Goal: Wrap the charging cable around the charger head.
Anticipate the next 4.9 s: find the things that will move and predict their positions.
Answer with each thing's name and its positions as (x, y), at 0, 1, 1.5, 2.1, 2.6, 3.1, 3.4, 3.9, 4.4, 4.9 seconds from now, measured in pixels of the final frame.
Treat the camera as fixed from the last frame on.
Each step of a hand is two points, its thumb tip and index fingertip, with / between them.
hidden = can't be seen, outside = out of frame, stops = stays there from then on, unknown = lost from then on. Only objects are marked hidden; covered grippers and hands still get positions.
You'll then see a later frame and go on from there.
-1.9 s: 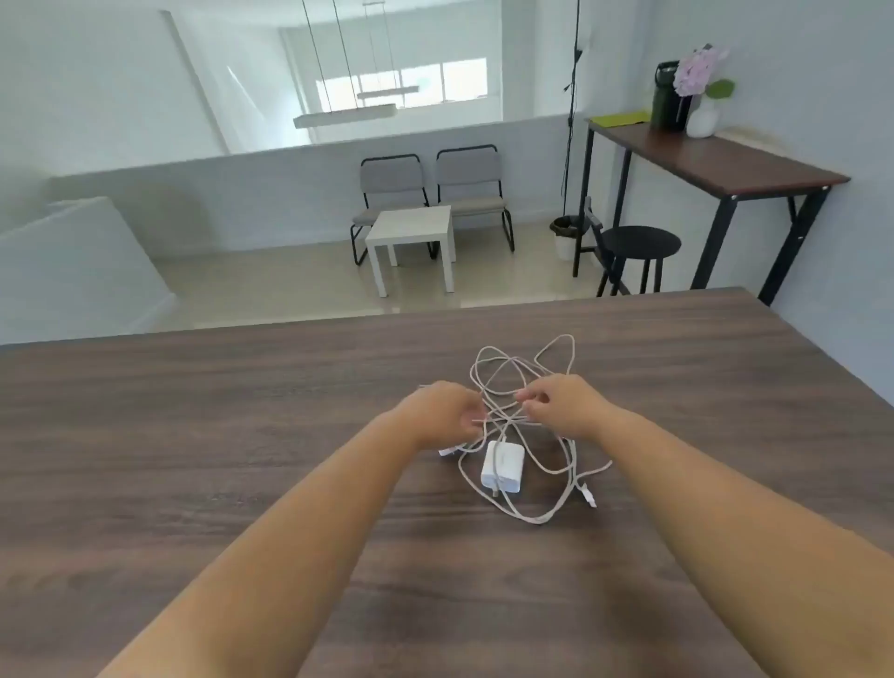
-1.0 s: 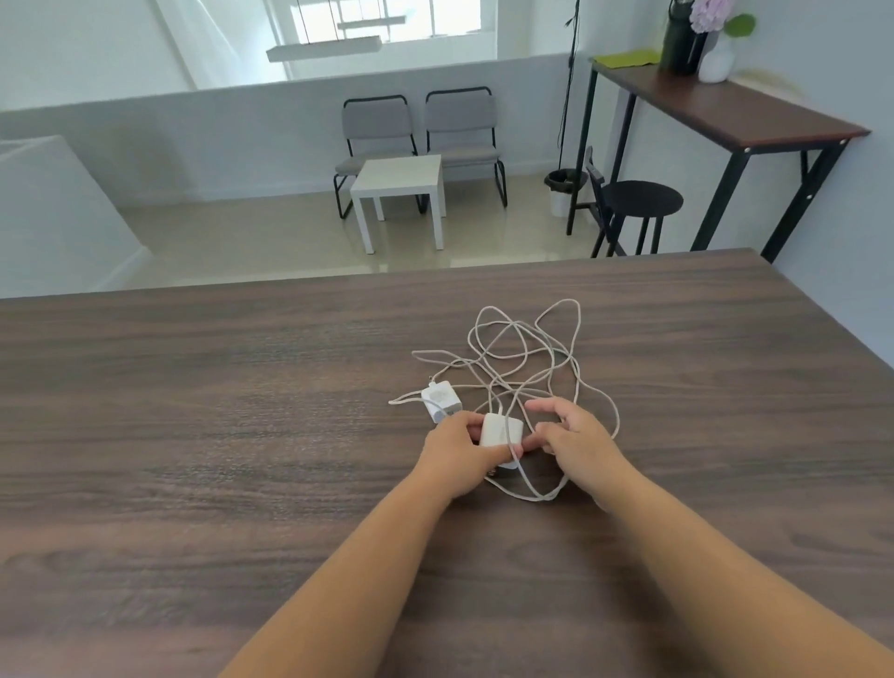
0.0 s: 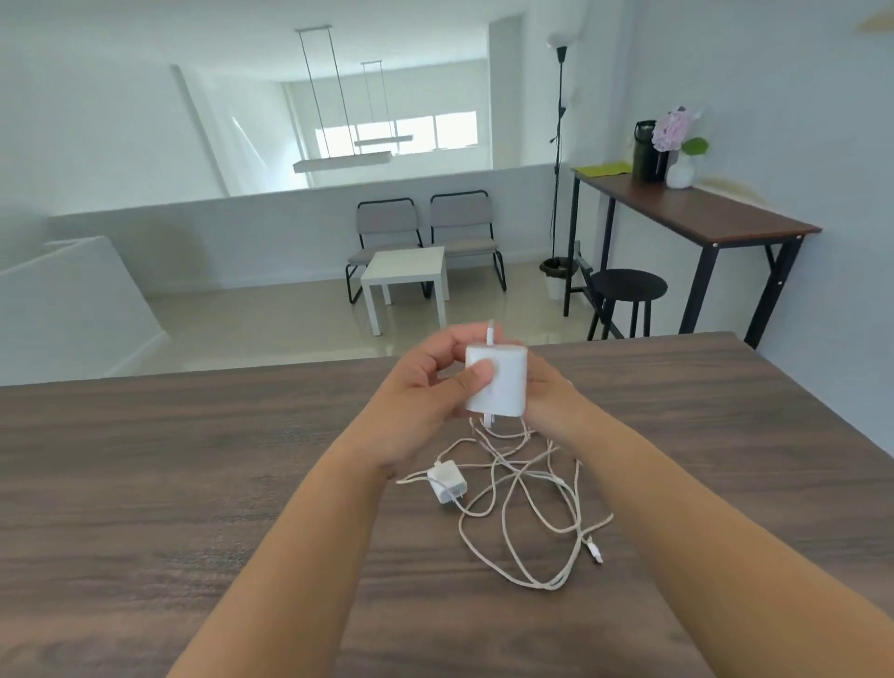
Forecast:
large white charger with attached cable: (496, 380) (557, 338) (631, 428) (564, 412) (564, 427) (613, 482) (624, 483) (599, 451) (591, 448) (569, 438)
left hand: (487, 366)/(501, 334) (558, 337)/(534, 306) (628, 424)/(602, 389) (561, 405)/(535, 374) (559, 430)/(539, 389) (613, 479)/(600, 431) (634, 474)/(609, 430) (609, 445)/(576, 409) (608, 450)/(565, 404) (578, 447)/(557, 412)
right hand: (471, 373)/(451, 361) (599, 337)/(596, 357) (622, 365)/(624, 390) (593, 436)/(569, 440) (603, 469)/(599, 487) (612, 451)/(646, 436) (614, 419)/(617, 436) (607, 430)/(588, 417) (616, 456)/(593, 441) (616, 475)/(606, 481)

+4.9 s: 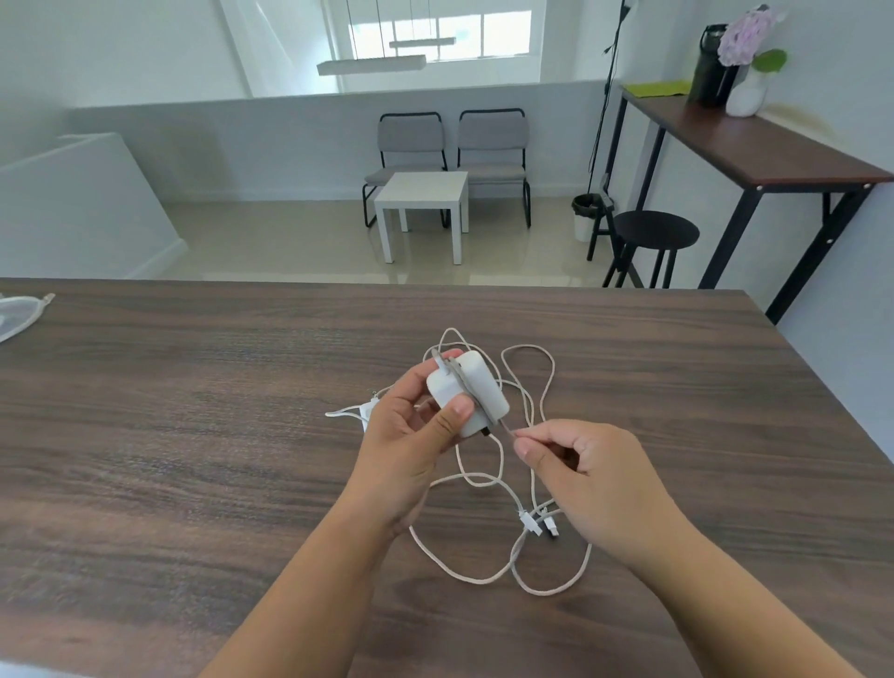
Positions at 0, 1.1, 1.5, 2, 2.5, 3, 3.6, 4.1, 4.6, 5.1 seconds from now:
large white charger with attached cable: (468, 393) (471, 401) (479, 412) (493, 439) (491, 417) (449, 375) (468, 399) (482, 428) (489, 423) (414, 361)
left hand: (471, 405)/(468, 361) (465, 400)/(474, 370) (466, 412)/(478, 373) (489, 440)/(498, 397) (475, 419)/(486, 388) (438, 376)/(441, 359) (484, 402)/(452, 373) (486, 425)/(476, 389) (486, 415)/(478, 389) (402, 348)/(413, 352)
right hand: (518, 439)/(501, 446) (500, 401)/(496, 423) (488, 401)/(511, 388) (495, 404)/(508, 405) (496, 379)/(488, 385) (503, 419)/(484, 411) (502, 427)/(512, 444) (486, 388)/(506, 401) (503, 383)/(514, 399) (518, 491)/(497, 479)

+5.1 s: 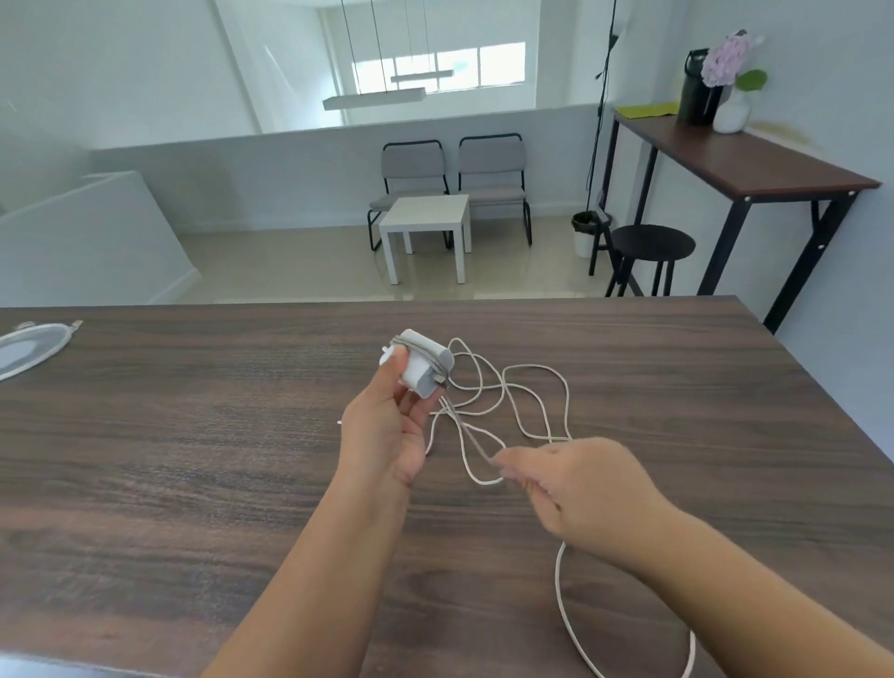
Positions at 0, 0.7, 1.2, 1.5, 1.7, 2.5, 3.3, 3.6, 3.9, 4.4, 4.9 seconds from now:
large white charger with attached cable: (419, 362) (467, 397) (491, 429) (492, 436) (481, 419) (450, 381) (488, 438) (485, 418) (447, 373) (437, 377) (412, 364)
left hand: (407, 352)/(418, 354) (469, 388)/(455, 364) (489, 428)/(485, 384) (486, 440)/(468, 387) (470, 427)/(458, 382) (453, 376)/(435, 353) (484, 433)/(476, 396) (481, 422)/(465, 383) (435, 364)/(421, 356) (428, 376)/(415, 353) (390, 361)/(403, 354)
right hand: (517, 478)/(497, 468) (497, 403)/(502, 417) (482, 360)/(485, 357) (484, 365)/(482, 369) (487, 392)/(471, 400) (474, 387)/(472, 398) (467, 362)/(476, 357) (478, 382)/(474, 383) (472, 421)/(454, 410) (483, 425)/(479, 435) (496, 426)/(491, 443)

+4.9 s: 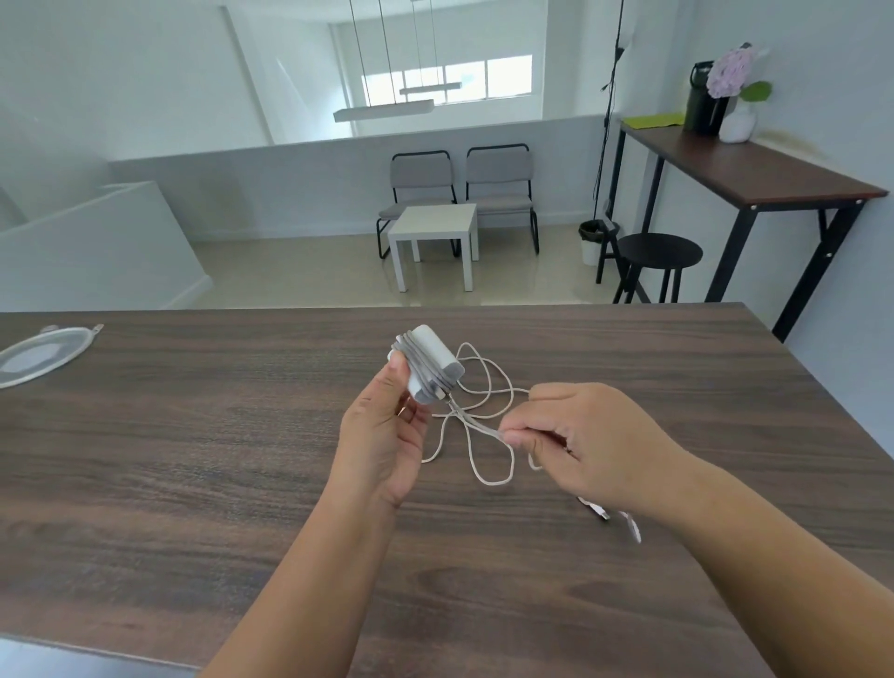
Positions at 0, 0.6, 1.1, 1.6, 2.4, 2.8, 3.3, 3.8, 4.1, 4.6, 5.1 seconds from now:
large white charger with attached cable: (426, 363) (450, 384) (445, 387) (480, 425) (499, 458) (490, 426) (514, 450) (510, 448) (514, 451) (514, 448) (477, 385)
left hand: (405, 361)/(417, 355) (431, 379)/(451, 361) (427, 377)/(443, 361) (476, 414)/(488, 384) (515, 440)/(484, 422) (489, 414)/(477, 396) (517, 453)/(515, 418) (503, 440)/(490, 406) (515, 466)/(502, 419) (507, 457)/(499, 408) (467, 388)/(460, 361)
right hand: (507, 422)/(501, 439) (524, 430)/(519, 444) (533, 437)/(529, 455) (524, 431)/(543, 439) (510, 465)/(486, 422) (513, 436)/(504, 402) (517, 425)/(522, 426) (507, 408)/(512, 413) (507, 405)/(515, 414) (506, 393)/(514, 405) (509, 410)/(487, 401)

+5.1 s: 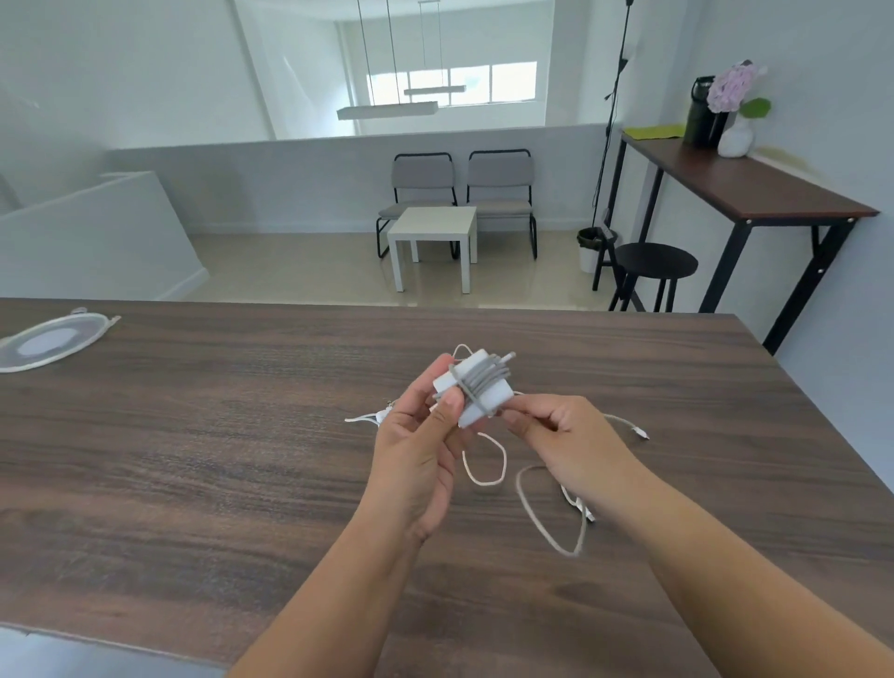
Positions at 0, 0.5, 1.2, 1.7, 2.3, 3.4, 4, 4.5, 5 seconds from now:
large white charger with attached cable: (474, 386) (485, 397) (458, 388) (469, 407) (477, 416) (502, 446) (520, 468) (494, 402) (513, 415)
left hand: (464, 388)/(458, 361) (473, 396)/(465, 372) (430, 392)/(445, 375) (444, 402)/(454, 381) (457, 417)/(462, 386) (503, 452)/(493, 412) (498, 471)/(498, 408) (473, 403)/(484, 373) (494, 410)/(496, 389)
right hand: (504, 412)/(482, 402) (519, 427)/(515, 439) (501, 432)/(471, 406) (492, 449)/(462, 443) (509, 449)/(517, 437) (507, 462)/(516, 466) (521, 421)/(516, 438) (521, 438)/(512, 447) (515, 460)/(497, 437)

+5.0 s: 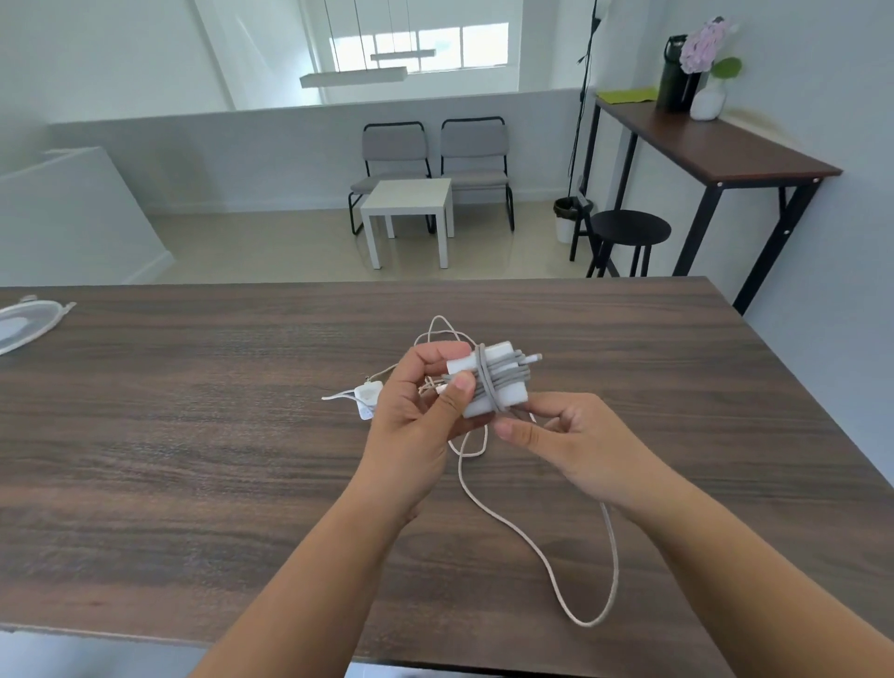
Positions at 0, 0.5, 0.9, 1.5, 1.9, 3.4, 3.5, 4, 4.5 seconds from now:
large white charger with attached cable: (489, 379) (495, 385) (504, 425) (475, 399) (471, 393) (455, 383) (453, 387) (466, 405) (484, 454)
left hand: (469, 375)/(471, 354) (489, 376)/(477, 357) (499, 423)/(498, 395) (445, 395)/(447, 373) (459, 391)/(442, 368) (425, 385)/(416, 371) (438, 385)/(417, 375) (464, 410)/(441, 390) (468, 454)/(460, 418)
right hand: (493, 424)/(474, 402) (505, 412)/(513, 423) (502, 390)/(512, 399) (475, 413)/(466, 440) (475, 436)/(478, 460) (468, 432)/(464, 449) (465, 439)/(468, 454) (478, 417)/(488, 430) (477, 390)/(487, 401)

